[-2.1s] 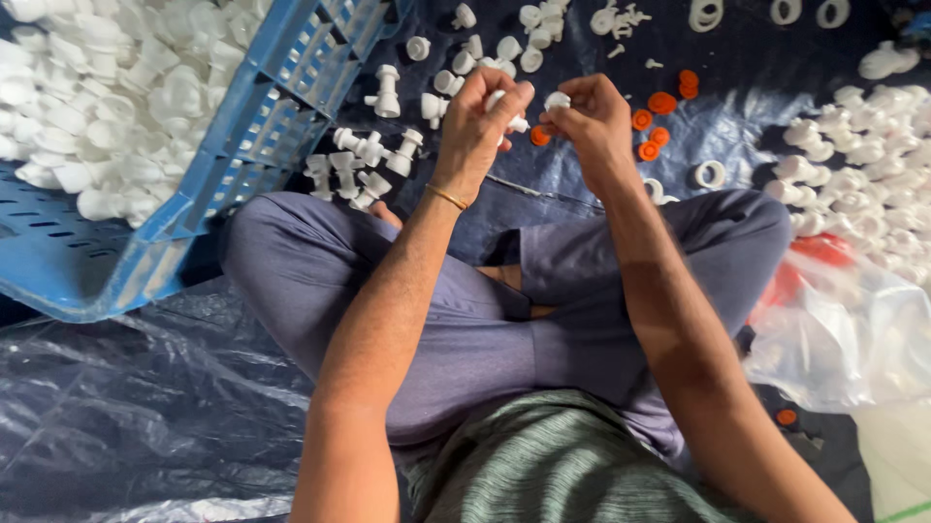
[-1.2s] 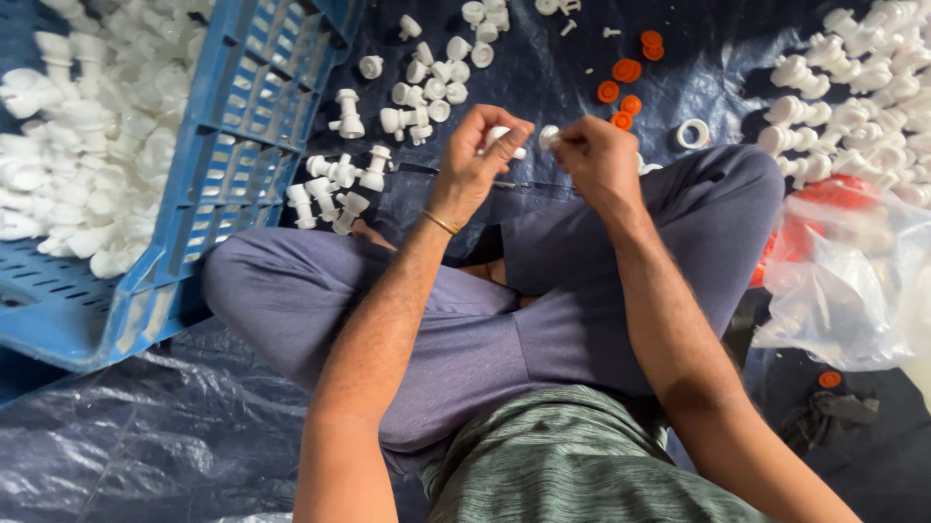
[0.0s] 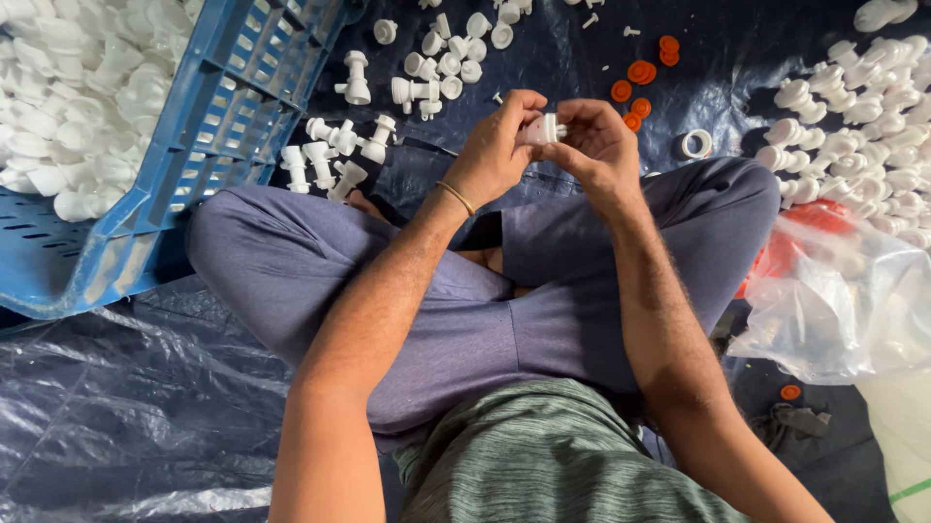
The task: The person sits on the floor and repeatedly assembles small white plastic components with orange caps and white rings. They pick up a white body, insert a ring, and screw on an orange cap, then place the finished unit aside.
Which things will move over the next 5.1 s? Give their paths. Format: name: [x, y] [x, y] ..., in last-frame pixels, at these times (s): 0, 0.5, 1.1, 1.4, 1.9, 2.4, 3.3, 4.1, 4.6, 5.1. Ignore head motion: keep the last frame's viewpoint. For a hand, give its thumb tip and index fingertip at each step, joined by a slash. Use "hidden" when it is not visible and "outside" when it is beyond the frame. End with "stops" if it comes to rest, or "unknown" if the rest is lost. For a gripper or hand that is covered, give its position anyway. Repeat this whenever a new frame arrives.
white plastic tap body: [538, 131] [550, 152] [545, 142] [541, 145] [538, 163] [547, 143] [530, 132] [550, 158] [712, 91] hidden
white plastic ring: [551, 128] [557, 152] [553, 139] [551, 144] [545, 161] [558, 143] [545, 129] [556, 160] [721, 84] hidden
left hand: [548, 145]/[542, 99] [533, 154]/[554, 106] [530, 153]/[547, 104] [534, 146]/[551, 91] [535, 159]/[520, 129] [541, 153]/[551, 90] [545, 151]/[530, 98] [539, 157]/[551, 137] [455, 91]/[420, 53] [412, 94]/[400, 91]
right hand: [550, 148]/[561, 115] [565, 128]/[560, 161] [553, 140]/[547, 137] [549, 161]/[553, 127] [548, 176]/[549, 145] [594, 118]/[561, 136] [556, 143]/[558, 135] [565, 129]/[549, 140] [737, 109]/[708, 88] [615, 90]/[611, 99]

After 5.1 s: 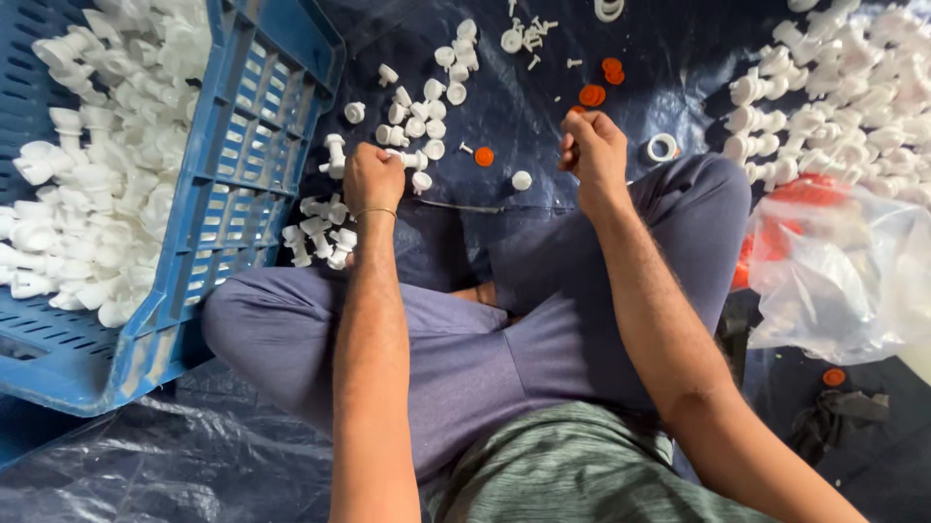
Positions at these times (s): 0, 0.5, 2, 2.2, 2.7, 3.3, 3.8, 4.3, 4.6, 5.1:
white plastic tap body: [391, 137] [418, 125] [490, 171] [481, 163] [469, 149] [487, 166] [402, 107] [305, 140] [296, 123] [393, 103]
small white cap: [521, 180] [521, 180] [521, 180] [521, 180] [521, 173] [502, 162] [424, 98] [360, 97] [312, 97] [419, 95]
orange disc cap: [483, 155] [483, 155] [505, 165] [486, 159] [477, 143] hidden hidden hidden hidden hidden
left hand: [394, 157]/[383, 157] [437, 126]/[417, 115] [517, 182]/[504, 133] [499, 175]/[488, 132] [496, 162]/[488, 130] [508, 176]/[504, 145] [422, 106]/[421, 106] [298, 109]/[321, 129] [315, 106]/[313, 90] [424, 101]/[418, 88]
right hand: [573, 116]/[572, 124] [497, 168]/[500, 148] [503, 188]/[512, 165] [509, 172]/[509, 154] [522, 173]/[524, 163] [514, 161]/[516, 153] [511, 148]/[509, 145] [487, 187]/[484, 179] [497, 172]/[495, 162] outside

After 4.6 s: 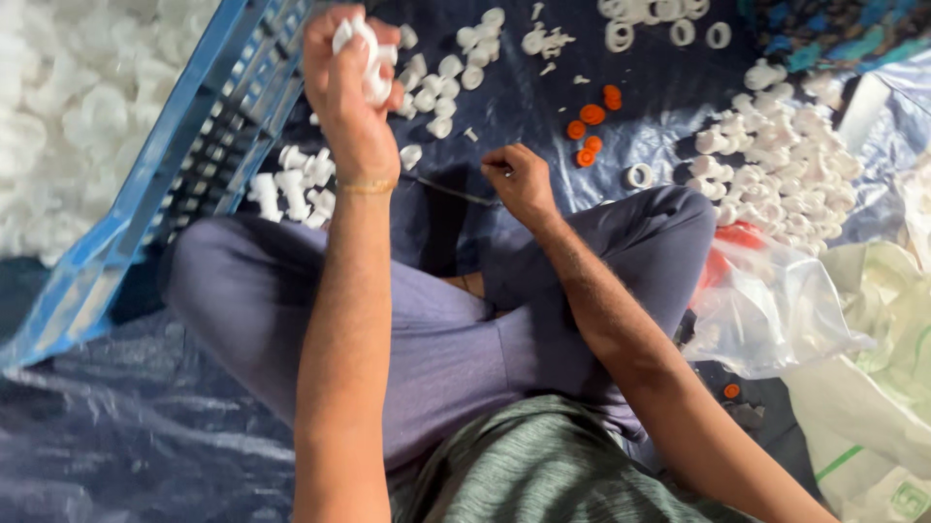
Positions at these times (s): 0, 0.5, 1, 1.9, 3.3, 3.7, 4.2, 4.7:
white plastic tap body: [361, 51] [445, 75] [450, 80] [500, 147] [503, 186] [514, 183] [494, 164] [477, 177]
small white cap: [354, 32] [452, 66] [458, 72] [513, 148] [508, 186] [526, 183] hidden hidden
white plastic ring: hidden hidden hidden [514, 149] [508, 182] [521, 183] hidden hidden
white plastic ring: hidden hidden [553, 95] [524, 108] stops
left hand: [356, 43]/[354, 24] [456, 73]/[451, 59] [465, 81]/[460, 65] [505, 160]/[504, 116] [506, 170]/[510, 166] [537, 212]/[523, 136] [492, 131]/[486, 119] [469, 144]/[464, 119]
right hand: [486, 166]/[486, 156] [589, 25]/outside [556, 101]/[557, 81] [515, 166]/[515, 134] [516, 200]/[522, 175] [519, 153]/[521, 189] [488, 172]/[495, 176] [480, 161]/[484, 165]

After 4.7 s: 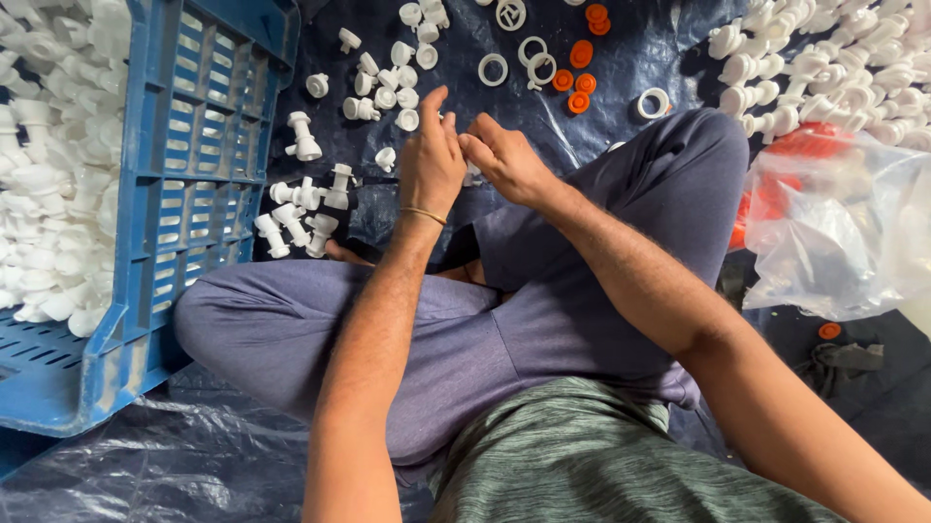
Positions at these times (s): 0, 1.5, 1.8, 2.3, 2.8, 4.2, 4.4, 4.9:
white plastic tap body: [339, 186] hidden hidden [439, 126] [464, 116] [478, 126] [471, 122] [369, 95]
orange disc cap: [561, 80] [561, 80] [561, 80] [561, 80] [561, 80] [482, 124] [473, 120] hidden
left hand: [451, 123]/[440, 98] [337, 92]/[323, 92] [355, 162]/[342, 151] [450, 125]/[430, 106] [478, 132]/[467, 98] [501, 139]/[490, 111] [491, 132]/[483, 107] [368, 82]/[378, 77]
right hand: [459, 142]/[469, 143] [737, 31]/[703, 29] [523, 84]/[528, 77] [474, 138]/[463, 112] [569, 118]/[585, 86] [505, 129]/[494, 107] [515, 128]/[501, 108] [520, 86]/[519, 79]

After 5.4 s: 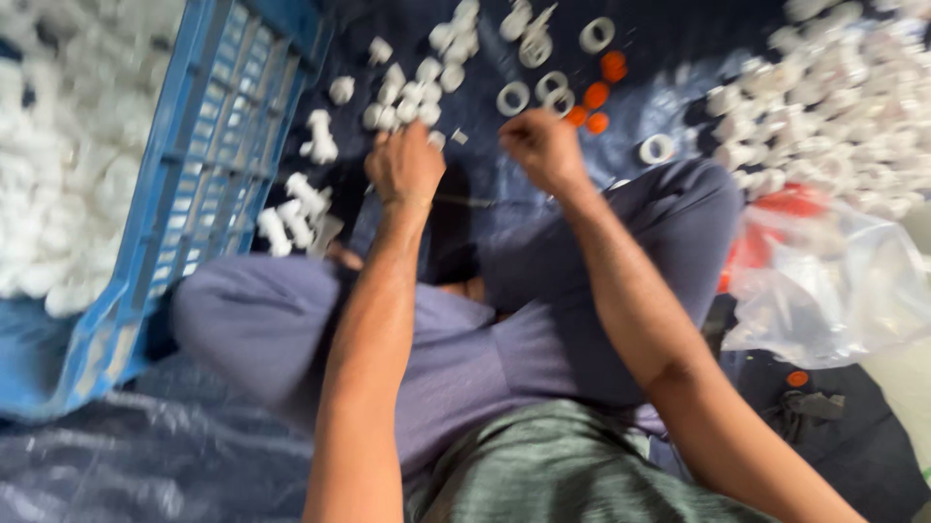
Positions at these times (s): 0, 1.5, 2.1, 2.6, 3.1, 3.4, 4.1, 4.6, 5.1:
white plastic tap body: hidden [484, 142] [484, 143] [457, 125] [461, 134] [459, 134] [473, 141] [484, 135] [476, 138]
small white cap: hidden [493, 143] [494, 140] [468, 120] [476, 136] [473, 134] [487, 135] [497, 136] hidden
white plastic ring: [512, 99] [512, 99] [512, 99] [512, 99] [489, 138] [489, 133] [485, 142] [493, 135] [485, 138]
left hand: [429, 143]/[422, 141] [504, 158]/[498, 126] [495, 154]/[497, 122] [478, 135]/[466, 108] [472, 145]/[466, 114] [471, 146]/[467, 114] [475, 164]/[475, 111] [486, 148]/[479, 100] [464, 139]/[474, 102]
right hand: [507, 142]/[507, 133] [502, 138]/[505, 134] [502, 130]/[502, 125] [512, 134]/[506, 105] [488, 157]/[487, 142] [483, 149]/[486, 117] [478, 146]/[478, 125] [504, 114]/[493, 120] [484, 143]/[483, 129]

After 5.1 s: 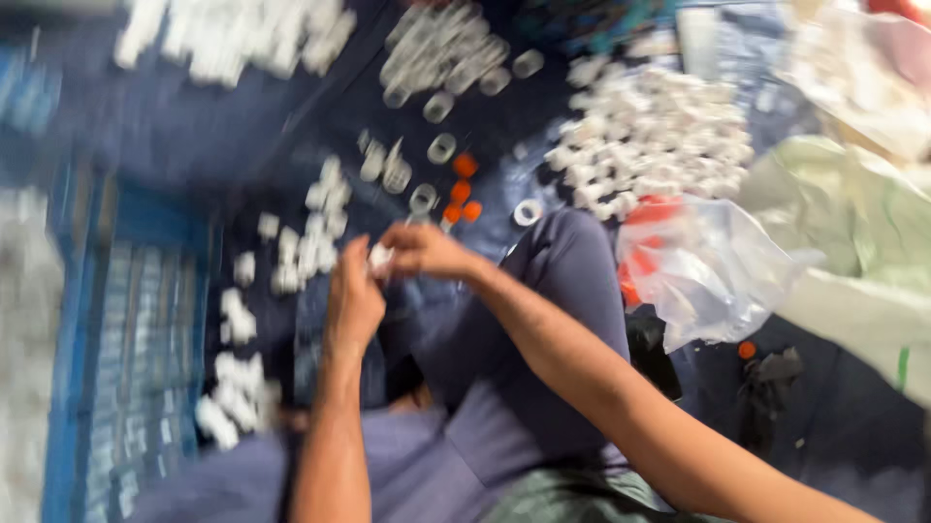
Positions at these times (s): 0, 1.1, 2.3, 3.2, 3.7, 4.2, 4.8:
white plastic tap body: [380, 260] [390, 287] [390, 283] [542, 116] hidden hidden hidden
white plastic tap body: [240, 373] [240, 373] [240, 373] [240, 373] [299, 341] [351, 313] [356, 274]
white plastic ring: [384, 259] [397, 283] [388, 280] [547, 112] hidden hidden hidden
left hand: [370, 265]/[364, 234] [410, 291]/[374, 244] [370, 247]/[372, 241] [283, 247]/[273, 247] [249, 321]/[235, 323] [354, 319]/[348, 296] [380, 257]/[355, 238]
right hand: [387, 261]/[384, 250] [381, 262]/[395, 270] [382, 287]/[382, 273] [544, 138]/[519, 139] [374, 323]/[342, 301] [439, 222]/[435, 212] [444, 202]/[447, 193]

